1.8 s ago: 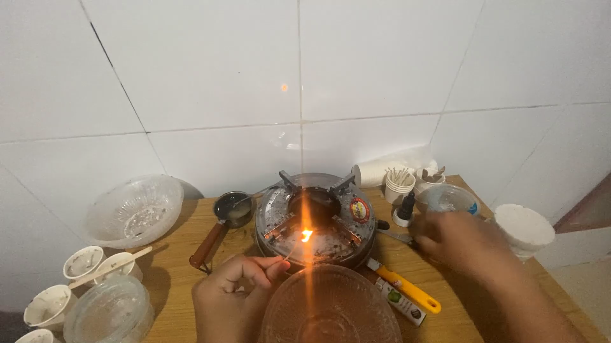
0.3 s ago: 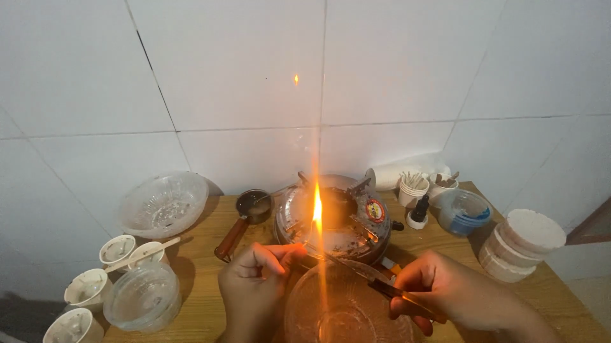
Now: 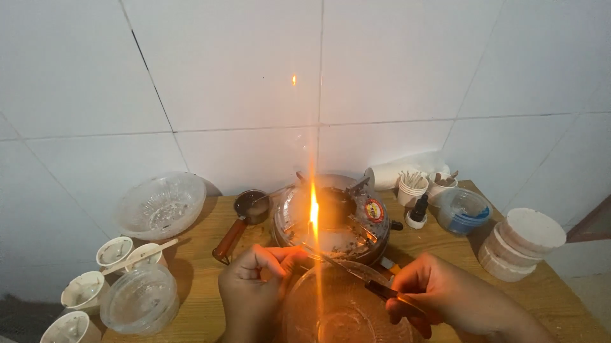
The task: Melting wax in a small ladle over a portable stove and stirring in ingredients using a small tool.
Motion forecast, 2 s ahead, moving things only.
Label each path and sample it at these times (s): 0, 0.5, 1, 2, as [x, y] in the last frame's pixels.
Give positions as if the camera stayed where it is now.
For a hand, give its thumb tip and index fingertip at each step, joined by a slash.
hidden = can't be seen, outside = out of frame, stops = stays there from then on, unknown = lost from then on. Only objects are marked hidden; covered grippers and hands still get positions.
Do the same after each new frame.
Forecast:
orange-handled scissors: [376, 287] [373, 230] [365, 226] [359, 219]
matchstick: [308, 237] [339, 200] [339, 217] [329, 205]
left hand: [298, 254]/[279, 281] [300, 249]/[287, 263] [297, 252]/[284, 268] [299, 250]/[288, 265]
right hand: [382, 306]/[397, 322] [382, 220]/[388, 248] [376, 219]/[379, 223] [373, 207]/[376, 216]

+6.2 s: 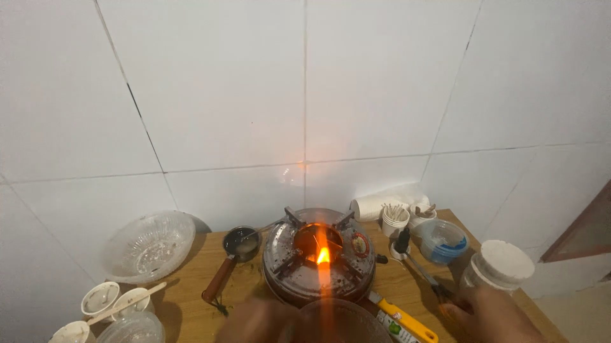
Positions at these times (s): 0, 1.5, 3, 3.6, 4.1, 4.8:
small metal ladle with wooden handle: [234, 255] [234, 255] [233, 258] [235, 256] [234, 252] [248, 240]
thin metal stirring tool: [262, 229] [262, 229] [262, 229] [262, 229] [262, 229] [282, 214]
orange-handled scissors: [435, 285] [392, 284] stops
left hand: [284, 331]/[279, 324] [272, 285]/[271, 281] [227, 286]/[218, 295] [226, 288]/[219, 291] [221, 279]/[219, 288] [229, 273]/[227, 286]
right hand: [440, 311]/[443, 312] [387, 262]/[379, 257] [389, 258]/[383, 252] [390, 260]/[385, 249] stops

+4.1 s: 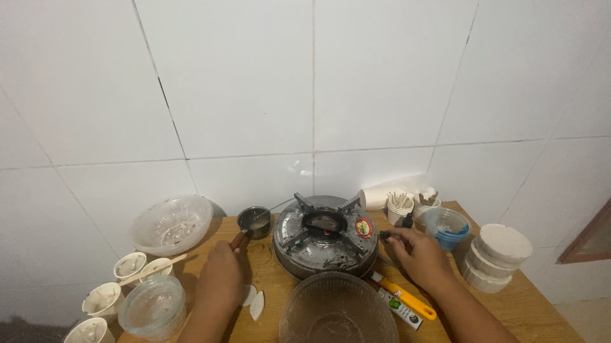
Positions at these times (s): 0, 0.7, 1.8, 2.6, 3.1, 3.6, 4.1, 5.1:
small metal ladle with wooden handle: [248, 229] [260, 214] [294, 207] [284, 211] [285, 212] [284, 211] [291, 214] [309, 211]
thin metal stirring tool: [274, 209] [291, 194] [325, 195] [317, 196] [317, 199] [315, 197] [321, 202] [338, 204]
left hand: [236, 249]/[234, 258] [243, 239]/[241, 252] [270, 232]/[267, 238] [259, 240]/[259, 235] [260, 241]/[258, 237] [258, 239]/[258, 236] [266, 242]/[264, 239] [279, 228]/[280, 234]
right hand: [392, 241]/[389, 230] [391, 243]/[388, 231] [393, 243]/[388, 232] [394, 244]/[388, 234] [397, 247]/[392, 248] [394, 250]/[389, 251] [395, 250]/[388, 246] [394, 244]/[388, 241]

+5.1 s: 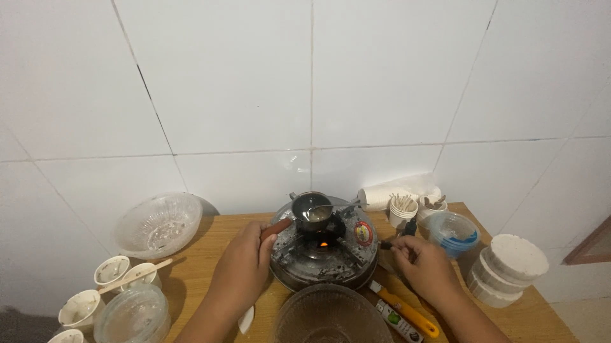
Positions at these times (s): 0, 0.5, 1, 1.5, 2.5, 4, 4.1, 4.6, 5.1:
thin metal stirring tool: [336, 206] [338, 209] [339, 212] [343, 222] [344, 225] [338, 217] [335, 215] [338, 208] [335, 208]
left hand: [270, 235]/[272, 240] [271, 236]/[275, 241] [277, 238]/[275, 241] [278, 244]/[275, 247] [279, 246]/[273, 229] [278, 250]/[276, 239] [277, 247]/[279, 236] [279, 251]/[276, 241] [277, 254]/[281, 235]
right hand: [396, 251]/[389, 247] [396, 249]/[390, 244] [394, 248]/[391, 243] [394, 248]/[391, 242] [394, 247]/[391, 242] [353, 220]/[371, 233] [355, 212]/[368, 226] [353, 197]/[350, 205] [342, 200]/[334, 202]

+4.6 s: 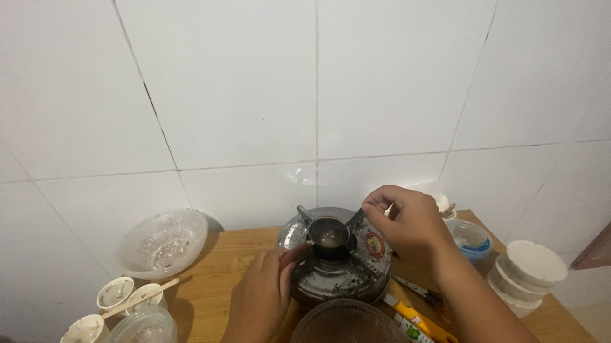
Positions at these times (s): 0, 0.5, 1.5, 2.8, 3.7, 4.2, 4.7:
thin metal stirring tool: [351, 220] [348, 220] [350, 228] [349, 234] [352, 235] [354, 239] [352, 232]
right hand: [368, 208]/[365, 217] [357, 211]/[349, 214] [380, 231]/[388, 242] [378, 242]/[390, 252] [378, 244]/[393, 252] [396, 250]/[407, 254] [375, 244]/[394, 250]

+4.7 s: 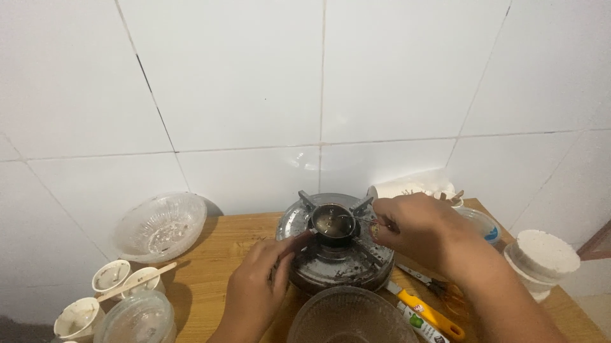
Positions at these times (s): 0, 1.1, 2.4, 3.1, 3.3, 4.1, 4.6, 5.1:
right hand: [379, 231]/[399, 238] [379, 232]/[400, 238] [377, 231]/[396, 246] [376, 225]/[400, 239] [376, 226]/[396, 237] [380, 230]/[397, 244] [372, 228]/[394, 241] [384, 234]/[386, 249]

